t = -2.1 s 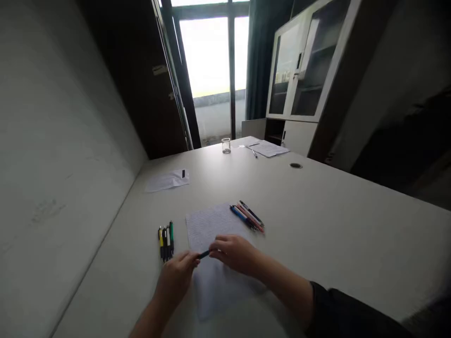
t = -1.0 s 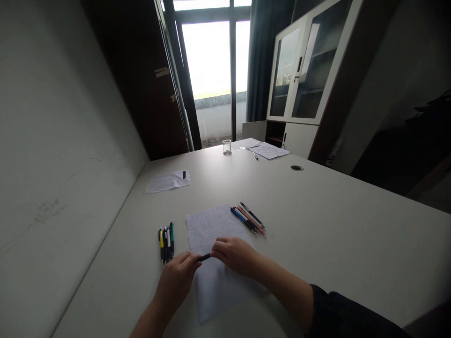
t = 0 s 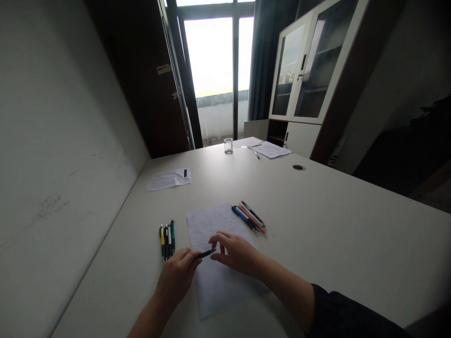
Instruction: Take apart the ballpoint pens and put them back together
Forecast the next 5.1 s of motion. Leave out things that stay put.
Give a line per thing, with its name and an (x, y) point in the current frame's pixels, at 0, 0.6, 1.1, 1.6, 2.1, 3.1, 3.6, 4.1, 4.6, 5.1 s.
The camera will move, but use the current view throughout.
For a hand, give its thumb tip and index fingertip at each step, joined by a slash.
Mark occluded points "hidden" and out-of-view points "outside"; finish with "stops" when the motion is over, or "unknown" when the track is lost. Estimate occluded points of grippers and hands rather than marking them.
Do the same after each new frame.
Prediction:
green pen barrel: (202, 255) (201, 253) (200, 254) (196, 254) (182, 243) (189, 248) (191, 251) (190, 248) (185, 246) (186, 247)
black pen grip sleeve: (206, 253) (205, 251) (203, 252) hidden hidden (191, 246) (196, 249) hidden hidden hidden
silver pen tip cone: (214, 251) (212, 247) (212, 248) (212, 246) (208, 250) (200, 257) stops
small pen spring: hidden hidden hidden hidden hidden (201, 240) (203, 239) (205, 237) (207, 249) (206, 254)
left hand: (199, 259)/(204, 254) (196, 260)/(205, 249) (196, 258)/(205, 250) (189, 262)/(206, 245) (178, 254)/(189, 235) (184, 254)/(195, 244) (192, 256)/(199, 245) (188, 254)/(197, 242) (183, 250)/(191, 240) (184, 251)/(193, 241)
right hand: (213, 257)/(210, 246) (213, 252)/(210, 247) (214, 248)/(211, 248) (213, 245)/(211, 245) (213, 250)/(208, 252) (205, 243)/(201, 238) (202, 246)/(201, 247) (207, 238)/(206, 241) (210, 249)/(210, 252) (208, 258)/(210, 259)

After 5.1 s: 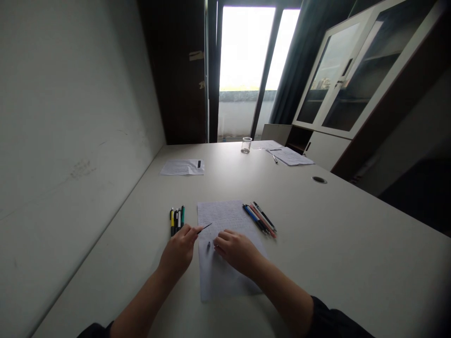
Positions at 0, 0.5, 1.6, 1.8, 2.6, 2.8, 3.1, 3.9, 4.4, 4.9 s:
green pen barrel: (197, 233) (201, 237) (200, 237) (200, 237) (199, 238) (207, 242) (212, 247) (212, 242) (223, 224) (226, 221)
black pen grip sleeve: hidden hidden hidden hidden (205, 234) (211, 241) (217, 247) (225, 242) stops
thin ink refill: (207, 226) (212, 233) (229, 219) (231, 226) (220, 245) (220, 249) stops
left hand: (195, 235)/(204, 228) (198, 241)/(209, 233) (199, 240)/(207, 233) (199, 240)/(208, 232) (203, 239)/(208, 234) (207, 246)/(213, 238) (213, 253)/(214, 247) (209, 245)/(211, 236) (205, 240)/(203, 225) (204, 240)/(204, 228)
right hand: (217, 248)/(218, 249) (219, 232)/(219, 228) (243, 215)/(241, 219) (242, 223)/(242, 225) (230, 261)/(223, 263) (230, 247)/(223, 245) (223, 250)/(219, 245) (225, 245)/(223, 244) (227, 239)/(225, 237) (228, 237)/(227, 235)

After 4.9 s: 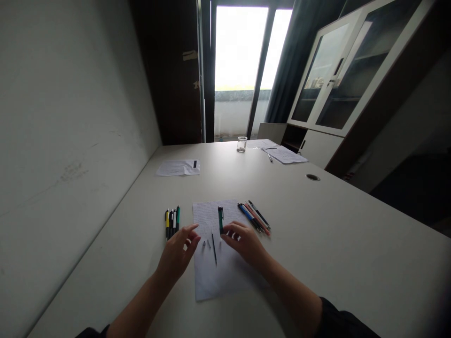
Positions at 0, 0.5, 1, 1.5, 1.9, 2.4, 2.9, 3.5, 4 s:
green pen barrel: (221, 221) (204, 239) (208, 244) (209, 239) (209, 238) (205, 235) stops
black pen grip sleeve: (221, 240) (221, 239) (221, 242) (223, 238) (226, 235) (228, 231) (230, 234) (231, 223) (233, 215)
left hand: (198, 239)/(198, 227) (201, 244)/(199, 226) (204, 248)/(209, 242) (201, 243)/(205, 240) (200, 241)/(203, 239) (197, 239)/(200, 237) stops
right hand: (222, 236)/(221, 234) (223, 243)/(221, 240) (221, 245)/(217, 241) (224, 240)/(220, 236) (226, 238)/(223, 235) (231, 236)/(231, 235) (231, 238)/(229, 236) (236, 221)/(235, 219) (236, 221)/(238, 221)

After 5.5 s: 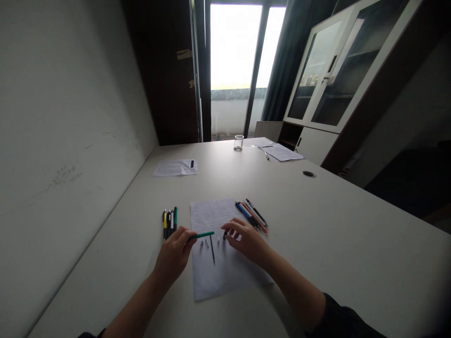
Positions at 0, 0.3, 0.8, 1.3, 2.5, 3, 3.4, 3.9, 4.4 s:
green pen barrel: (202, 235) (202, 235) (202, 235) (209, 240) (239, 211) (234, 228) (235, 234) stops
left hand: (195, 240)/(198, 237) (195, 240)/(198, 237) (195, 240)/(198, 237) (200, 244)/(204, 241) (197, 241)/(200, 242) (197, 242)/(201, 241) (199, 243)/(203, 242) (200, 247)/(203, 245) (202, 248)/(204, 244)
right hand: (228, 237)/(222, 230) (227, 237)/(220, 229) (227, 237)/(220, 228) (221, 243)/(217, 238) (251, 213)/(248, 211) (245, 247)/(238, 246) (245, 257)/(239, 256) (246, 254)/(239, 254) (244, 255)/(236, 250)

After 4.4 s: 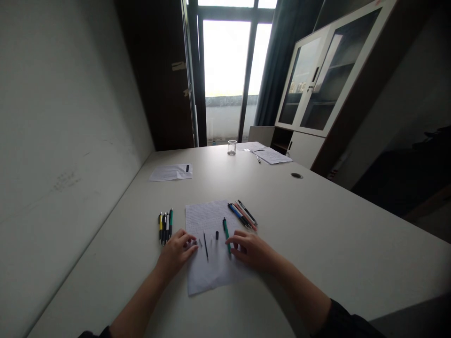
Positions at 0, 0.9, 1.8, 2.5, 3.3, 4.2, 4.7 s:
green pen barrel: (226, 233) (230, 232) (228, 234) (227, 232) (228, 231) (232, 226) (232, 221)
right hand: (234, 251)/(227, 246) (233, 251)/(232, 250) (233, 246)/(229, 242) (234, 246)/(229, 244) (236, 247)/(228, 244) (240, 242)/(236, 230) (241, 235)/(242, 227)

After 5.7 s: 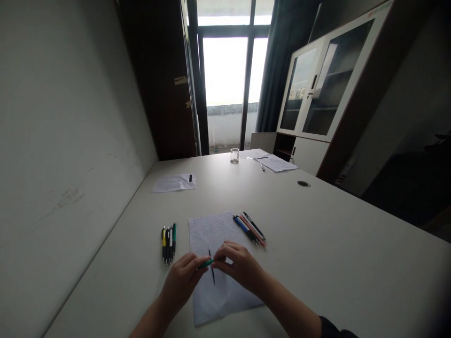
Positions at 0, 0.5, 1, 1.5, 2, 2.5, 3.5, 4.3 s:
green pen barrel: (207, 263) (202, 254) (203, 258) (203, 258) (205, 258) (205, 258) (203, 262) (198, 260)
black pen grip sleeve: (223, 252) (223, 252) (227, 249) (218, 250) (217, 252) (217, 253) (212, 259) (207, 255)
left hand: (205, 268)/(210, 260) (198, 262)/(205, 250) (201, 263)/(206, 256) (201, 263)/(205, 259) (200, 263)/(205, 259) (200, 263)/(205, 259) (203, 267)/(207, 260) (199, 263)/(204, 256)
right hand: (213, 265)/(216, 262) (223, 255)/(220, 248) (226, 252)/(223, 250) (225, 251)/(221, 247) (224, 253)/(220, 250) (224, 252)/(221, 250) (219, 261)/(216, 257) (223, 253)/(219, 250)

